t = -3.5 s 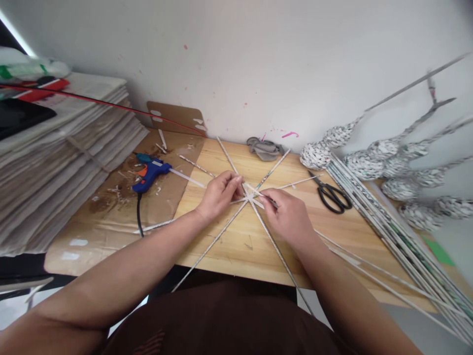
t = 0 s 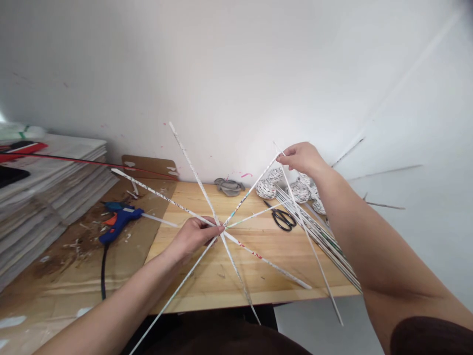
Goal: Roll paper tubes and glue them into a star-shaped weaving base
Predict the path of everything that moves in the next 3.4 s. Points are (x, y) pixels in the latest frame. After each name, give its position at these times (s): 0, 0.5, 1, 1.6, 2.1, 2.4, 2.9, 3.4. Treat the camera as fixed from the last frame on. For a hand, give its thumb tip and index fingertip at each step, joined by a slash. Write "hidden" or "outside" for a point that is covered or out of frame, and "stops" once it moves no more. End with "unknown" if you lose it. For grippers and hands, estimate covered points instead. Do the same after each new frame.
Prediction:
star-shaped paper tube base: (222, 230) (221, 227) (216, 220) (214, 222) (216, 226) stops
long white paper tube: (307, 232) (307, 251) (275, 236) (294, 244) (267, 284) (267, 284) (272, 276) (266, 274)
left hand: (225, 228)/(223, 233) (225, 225)/(222, 230) (220, 219)/(218, 211) (218, 221)/(218, 218) (221, 226)/(218, 221) (219, 225)/(217, 217) (217, 218)/(214, 220) (216, 216)/(212, 218)
right hand: (276, 160)/(280, 161) (259, 183)/(261, 184) (236, 218)/(232, 215) (236, 227)/(230, 222) (222, 217)/(223, 220) (221, 216)/(223, 218) (218, 216)/(220, 218) (214, 214)/(216, 216)

